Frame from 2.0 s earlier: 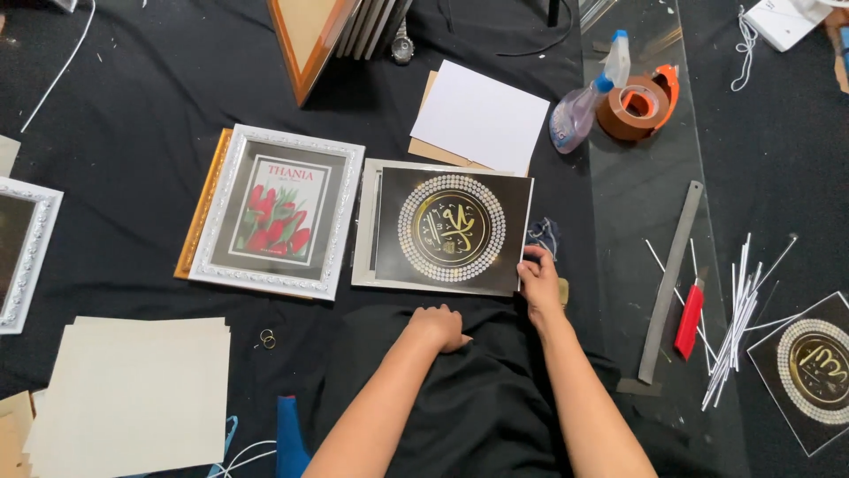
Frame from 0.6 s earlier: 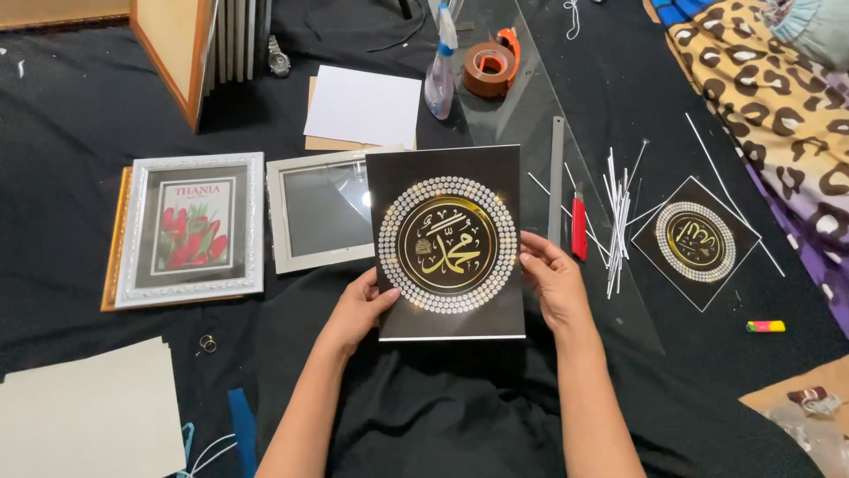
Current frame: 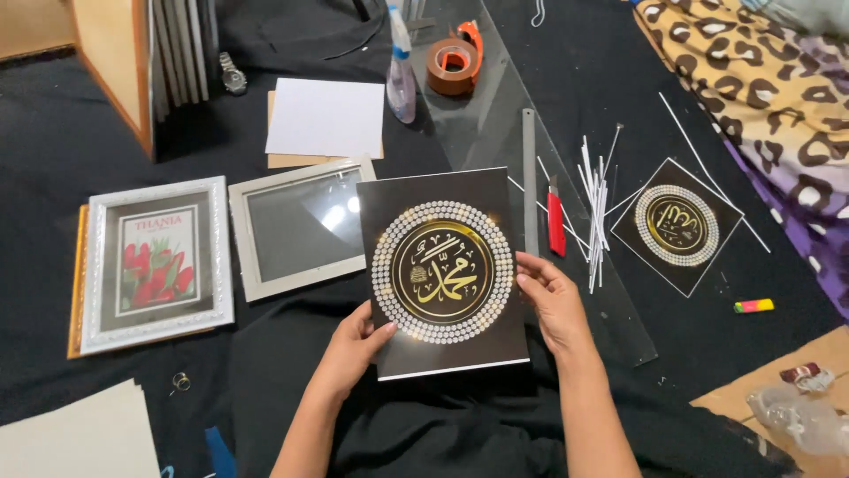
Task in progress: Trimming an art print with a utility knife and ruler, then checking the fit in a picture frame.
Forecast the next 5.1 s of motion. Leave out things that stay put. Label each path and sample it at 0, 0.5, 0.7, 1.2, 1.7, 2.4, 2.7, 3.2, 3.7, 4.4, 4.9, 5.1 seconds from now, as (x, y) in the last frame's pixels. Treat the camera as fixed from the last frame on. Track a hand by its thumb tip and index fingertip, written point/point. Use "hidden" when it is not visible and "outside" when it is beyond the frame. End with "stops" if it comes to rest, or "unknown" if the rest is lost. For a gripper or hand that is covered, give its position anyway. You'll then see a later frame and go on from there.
black and gold calligraphy art print: (443, 274) (473, 225) (467, 217) (463, 212) (461, 219) (457, 218) stops
steel ruler: (531, 193) (531, 193) (538, 203) (528, 188) (556, 189) (507, 209) (493, 214) (487, 222) stops
left hand: (391, 331)/(397, 303) (438, 256)/(433, 242) (442, 240)/(420, 229) (482, 242)/(482, 206) (493, 258)/(490, 224) (486, 231)/(488, 188) (481, 219)/(485, 183) (480, 218)/(491, 179) (480, 215)/(492, 180) (478, 218)/(490, 179) stops
right hand: (522, 280)/(518, 258) (545, 261)/(545, 252) (533, 265)/(551, 252) (538, 249)/(546, 235) (567, 245)/(571, 234) (508, 266)/(524, 249) (502, 268)/(514, 251) (499, 276)/(511, 255) stops

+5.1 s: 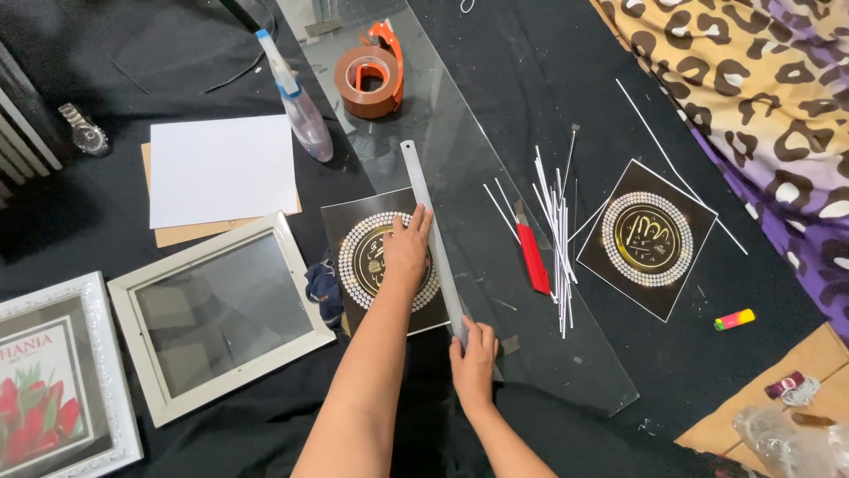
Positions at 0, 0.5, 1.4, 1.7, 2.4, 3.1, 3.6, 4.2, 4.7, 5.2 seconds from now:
red utility knife: (532, 252) (532, 252) (532, 252) (532, 252) (532, 252) (532, 252) (523, 244) (455, 206) (431, 201) (436, 221)
left hand: (422, 263)/(428, 210) (422, 262)/(428, 210) (420, 259)/(427, 211) (419, 260)/(426, 211) (421, 262)/(426, 212) (434, 269)/(426, 211) (438, 266)/(426, 213) (438, 263)/(425, 211) (421, 230)/(425, 207) (418, 233)/(425, 209)
right hand: (457, 343)/(465, 319) (456, 343)/(466, 319) (456, 344)/(464, 319) (456, 343)/(464, 323) (455, 343)/(464, 323) (456, 341)/(464, 323) (515, 264)/(536, 241) (458, 218)/(460, 210) (440, 227)/(438, 198) (446, 251)/(443, 217)

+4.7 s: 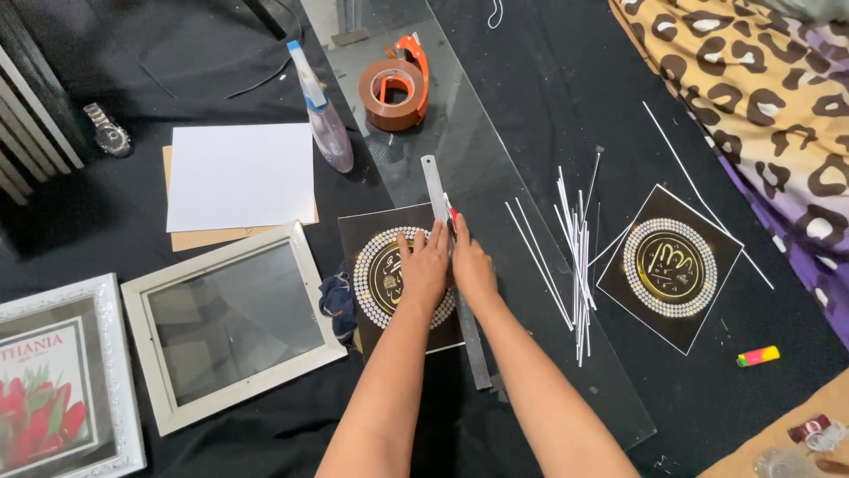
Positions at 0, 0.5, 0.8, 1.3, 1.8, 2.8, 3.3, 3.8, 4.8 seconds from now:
red utility knife: (458, 228) (462, 248) (467, 273) (479, 325) (486, 357) (500, 389) (464, 238) (457, 238) (471, 309)
left hand: (440, 251)/(445, 227) (437, 254)/(446, 229) (439, 253)/(446, 231) (453, 286)/(443, 231) (451, 285)/(442, 228) (451, 283)/(442, 228) (443, 257)/(443, 233) (437, 253)/(444, 230) (439, 252)/(443, 234)
right hand: (461, 249)/(459, 218) (464, 273)/(464, 239) (470, 302)/(469, 267) (485, 358)/(483, 320) (492, 392)/(494, 351) (503, 418)/(510, 381) (467, 259)/(467, 227) (464, 263)/(464, 230) (478, 339)/(476, 302)

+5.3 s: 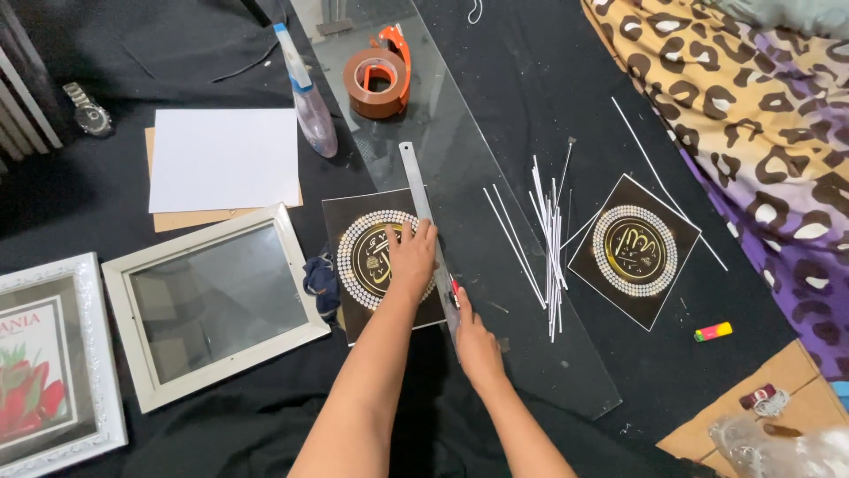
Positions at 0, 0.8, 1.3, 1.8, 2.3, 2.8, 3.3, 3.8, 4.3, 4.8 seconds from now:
left hand: (434, 270)/(428, 232) (450, 295)/(433, 235) (452, 290)/(435, 234) (451, 290)/(435, 234) (452, 290)/(435, 233) (452, 288)/(435, 233) (449, 289)/(434, 234) (449, 289)/(434, 235) (445, 301)/(433, 235) (443, 302)/(433, 236)

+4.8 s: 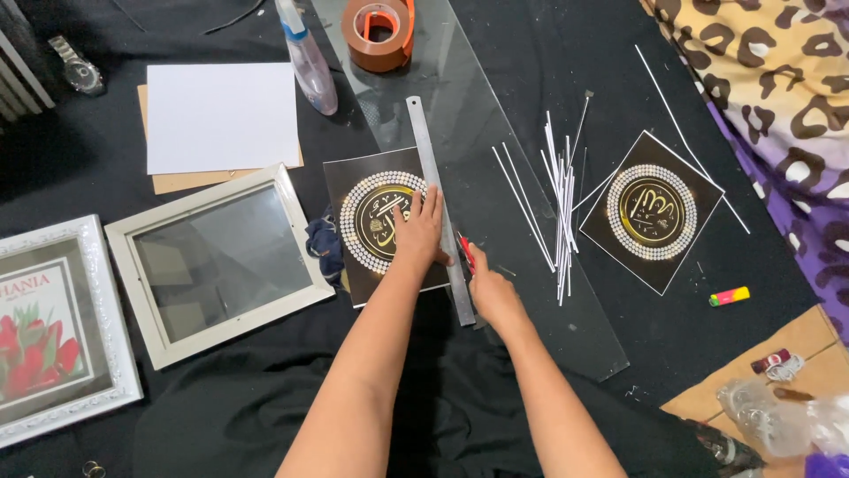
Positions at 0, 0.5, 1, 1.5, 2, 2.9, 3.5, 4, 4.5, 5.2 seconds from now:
red utility knife: (470, 258) (468, 277) (480, 322) (464, 200) (446, 171) (458, 225) (470, 280) (479, 312) (505, 303) (479, 212)
left hand: (449, 265)/(439, 195) (446, 265)/(438, 195) (445, 266)/(437, 190) (445, 235)/(442, 194) (442, 235)/(443, 190) (447, 259)/(440, 193) (448, 264)/(440, 194) stops
right hand: (479, 279)/(475, 250) (475, 305)/(474, 272) (485, 358)/(490, 318) (466, 222)/(469, 189) (444, 189)/(447, 160) (466, 252)/(463, 220) (477, 308)/(475, 274) (482, 346)/(486, 305) (502, 330)/(513, 291) (467, 235)/(485, 211)

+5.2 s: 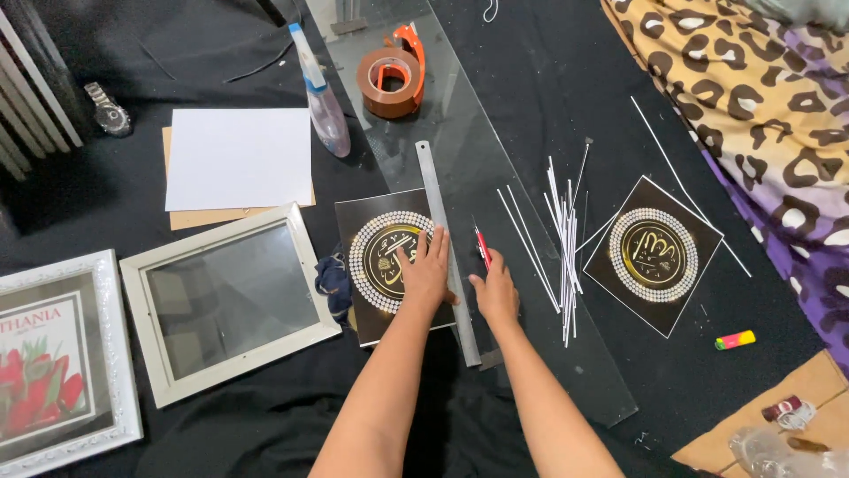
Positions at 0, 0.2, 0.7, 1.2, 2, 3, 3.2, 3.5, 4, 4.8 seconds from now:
red utility knife: (484, 252) (488, 242) (452, 212) (454, 226) (473, 235) (452, 205) (450, 209) (454, 223) (472, 218) (450, 214)
left hand: (456, 306)/(445, 235) (455, 305)/(445, 235) (442, 270)/(450, 235) (440, 260)/(450, 232) (447, 274)/(445, 232) (434, 223)/(439, 201) (430, 223)/(438, 202) (437, 219)/(438, 199) (445, 257)/(436, 202) (433, 226)/(438, 200)
right hand: (473, 275)/(490, 252) (484, 255)/(490, 245) (454, 231)/(458, 207) (457, 245)/(456, 226) (458, 264)/(477, 232) (456, 221)/(456, 198) (454, 226)/(453, 201) (457, 243)/(457, 216) (453, 245)/(474, 212) (454, 238)/(453, 205)

